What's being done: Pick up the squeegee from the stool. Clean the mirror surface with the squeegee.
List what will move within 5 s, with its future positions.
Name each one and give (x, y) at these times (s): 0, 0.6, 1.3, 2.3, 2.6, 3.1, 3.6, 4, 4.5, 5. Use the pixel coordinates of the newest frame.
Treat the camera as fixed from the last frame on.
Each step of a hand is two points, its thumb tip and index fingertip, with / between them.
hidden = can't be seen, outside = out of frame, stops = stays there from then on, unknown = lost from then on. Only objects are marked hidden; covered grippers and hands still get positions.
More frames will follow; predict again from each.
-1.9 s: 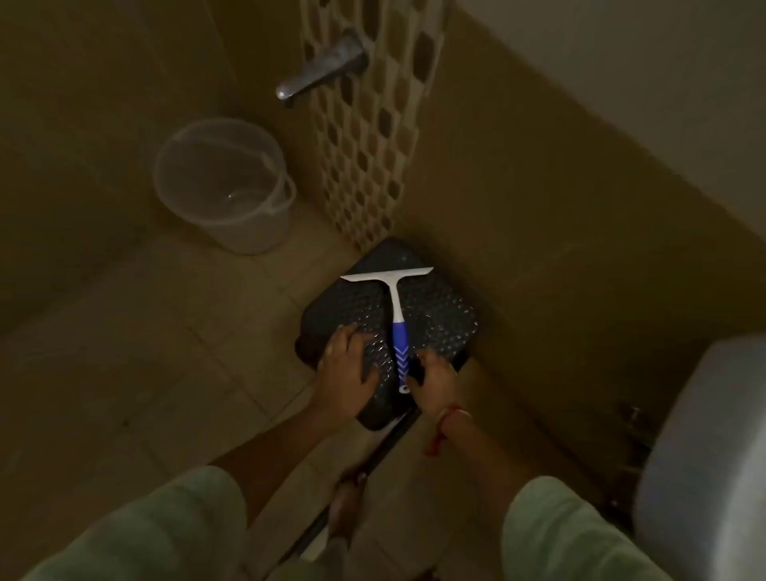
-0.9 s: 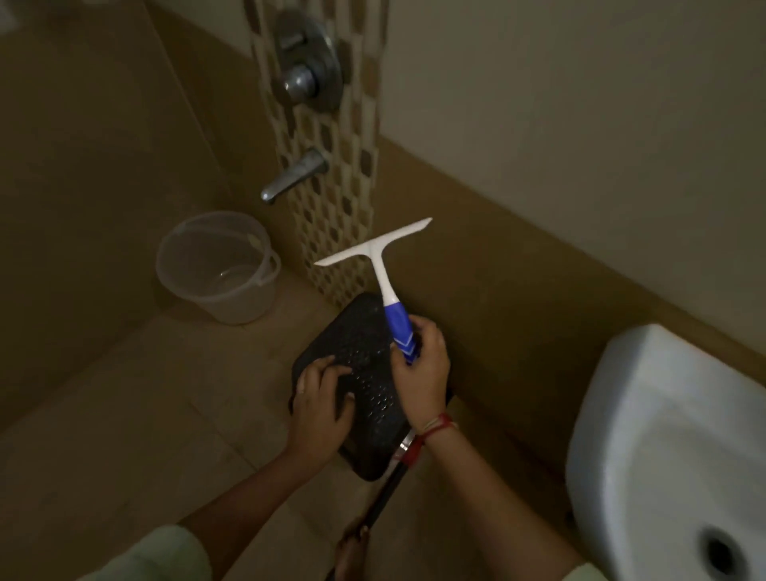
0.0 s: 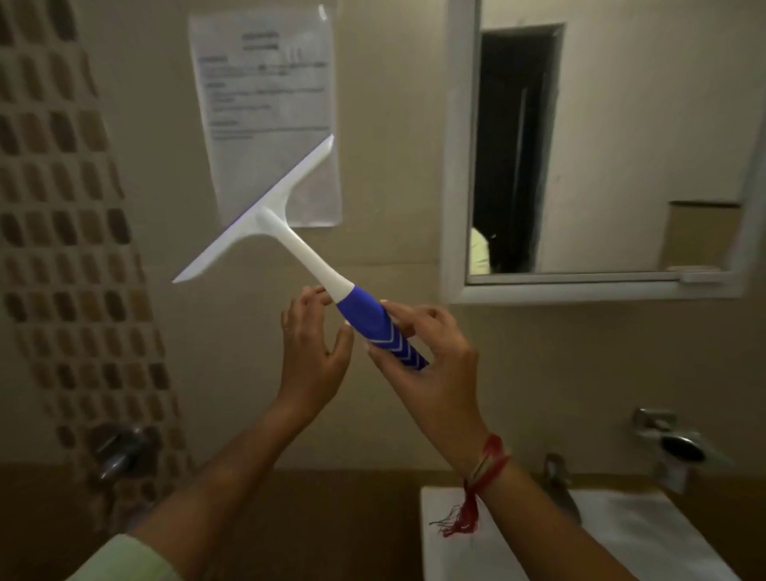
white squeegee with blue handle: (326, 276) (588, 114) outside outside outside outside outside (612, 21) (608, 53) (604, 74)
left hand: (345, 326)/(335, 296) (487, 135)/(472, 84) (464, 74)/(457, 21) (452, 83)/(454, 36) stops
right hand: (371, 349)/(386, 304) (583, 210)/(633, 182) (623, 13)/outside (609, 0)/outside outside (595, 13)/outside (596, 37)/outside (577, 114)/(629, 43) (572, 147)/(621, 82) (569, 165)/(620, 102)

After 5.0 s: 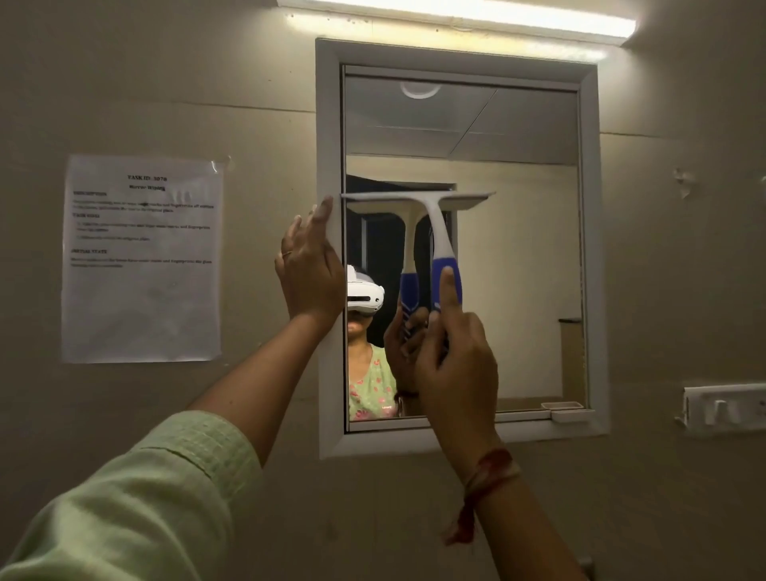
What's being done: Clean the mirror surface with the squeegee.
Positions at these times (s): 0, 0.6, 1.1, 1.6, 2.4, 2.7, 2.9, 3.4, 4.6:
white squeegee with blue handle: (442, 244) (443, 247) (442, 273) (445, 295) (445, 359) (443, 343) (444, 368) (441, 380) (448, 386)
left hand: (322, 237)/(324, 199) (321, 234)/(323, 199) (323, 238)/(321, 202) (321, 245)/(319, 209) (322, 248)/(320, 210) (321, 249)/(319, 214) (321, 257)/(320, 222) (322, 259)/(322, 223) (316, 258)/(318, 229)
right hand: (426, 318)/(457, 269) (430, 321)/(457, 271) (430, 347)/(453, 298) (430, 370)/(457, 323) (422, 438)/(449, 387) (424, 419)/(452, 371) (423, 452)/(450, 396) (414, 465)/(441, 412) (435, 470)/(455, 420)

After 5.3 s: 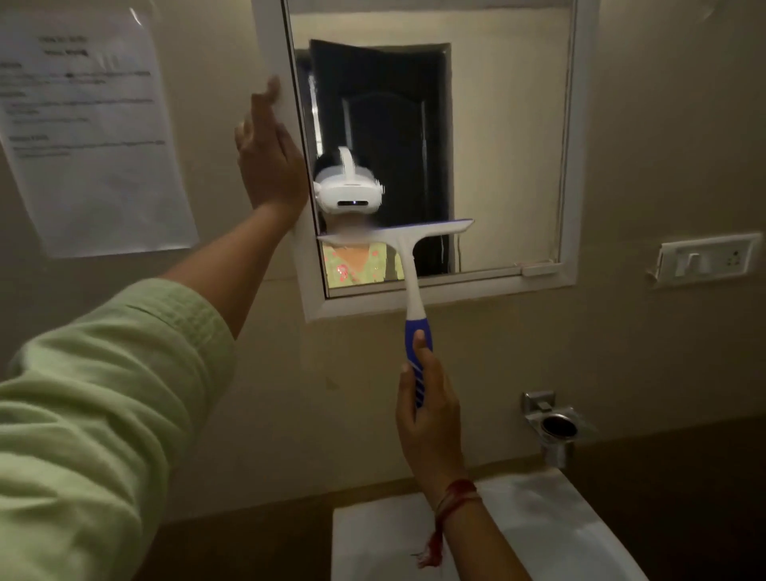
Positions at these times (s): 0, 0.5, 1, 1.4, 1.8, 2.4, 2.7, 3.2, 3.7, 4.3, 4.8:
white squeegee with blue handle: (414, 303) (417, 320) (415, 331) (416, 315) (419, 290) (424, 303) (420, 323) (424, 345) (458, 249) outside outside
left hand: (267, 117)/(266, 82) (268, 127)/(267, 93) (270, 131)/(270, 112) (270, 133)/(271, 116) (269, 134)/(270, 113) (269, 135)/(268, 114) (269, 133)/(270, 115) (269, 137)/(270, 118) (270, 137)/(268, 103) (274, 132)/(269, 87) (274, 135)/(269, 91)
right hand: (399, 371)/(411, 334) (400, 388)/(417, 349) (398, 398)/(412, 361) (399, 379)/(412, 344) (408, 358)/(423, 319) (411, 375)/(424, 332) (406, 391)/(421, 351) (416, 415)/(430, 373) (439, 330)/(466, 286) (476, 44)/outside (468, 4)/outside

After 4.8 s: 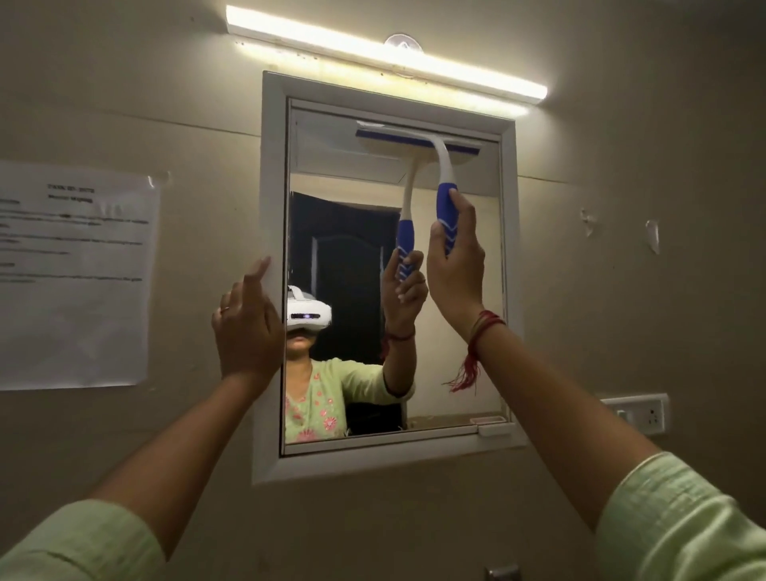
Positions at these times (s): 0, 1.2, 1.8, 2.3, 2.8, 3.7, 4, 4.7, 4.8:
white squeegee with blue handle: (445, 174) (443, 196) (444, 240) (444, 272) (450, 281) (446, 313) (440, 380) (438, 357) (437, 375)
left hand: (259, 294)/(262, 260) (263, 294)/(264, 259) (261, 294)/(264, 259) (260, 296)/(265, 267) (260, 292)/(261, 272) stops
right hand: (432, 225)/(453, 195) (433, 249)/(449, 220) (432, 295)/(447, 263) (433, 327)/(446, 298) (441, 338)/(453, 308) (433, 374)/(444, 340) (429, 449)/(442, 411) (423, 422)/(438, 386) (424, 442)/(441, 405)

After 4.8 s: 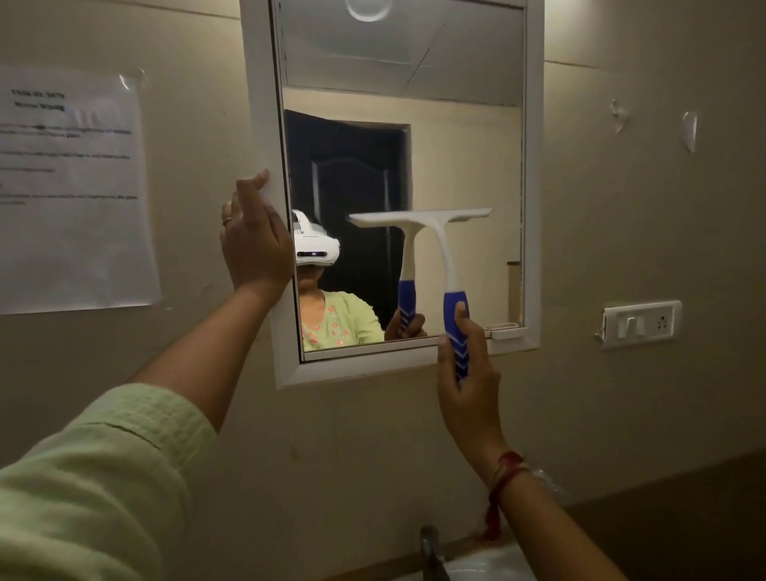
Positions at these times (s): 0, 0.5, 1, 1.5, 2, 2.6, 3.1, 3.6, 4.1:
white squeegee with blue handle: (452, 277) (460, 282) (459, 289) (466, 301) (466, 313) (460, 344) (461, 346) (464, 357) (466, 364)
right hand: (440, 342)/(456, 305) (449, 347)/(461, 309) (447, 354)/(462, 317) (456, 365)/(469, 330) (455, 376)/(468, 343) (451, 411)/(467, 372) (450, 416)/(469, 374) (452, 427)/(469, 384) (454, 434)/(470, 391)

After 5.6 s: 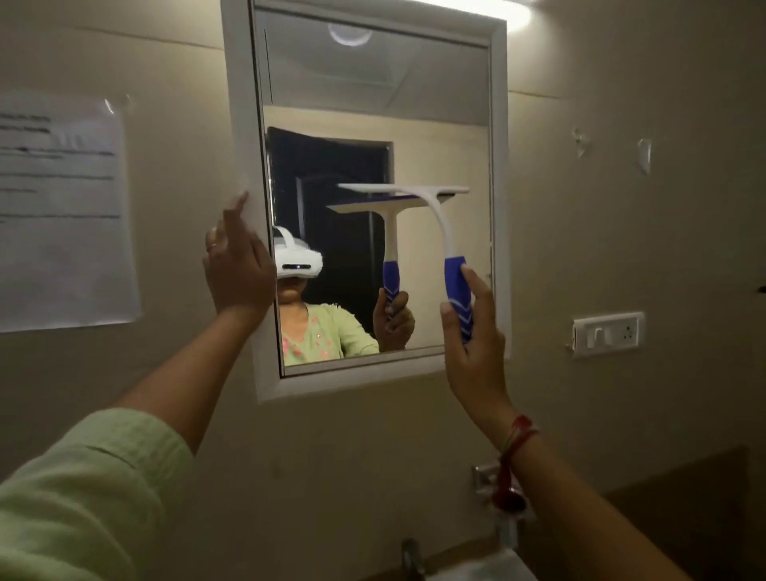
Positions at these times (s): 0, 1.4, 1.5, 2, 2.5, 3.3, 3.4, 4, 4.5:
white squeegee with blue handle: (451, 242) (467, 122) (467, 105) (467, 156) (470, 176) (469, 206) (471, 224) (472, 251) (474, 254)
right hand: (445, 306)/(461, 268) (461, 178)/(478, 143) (461, 161)/(479, 127) (461, 211)/(476, 177) (463, 231)/(481, 195) (463, 261)/(478, 227) (465, 281)/(480, 245) (464, 307)/(478, 272) (466, 311)/(480, 276)

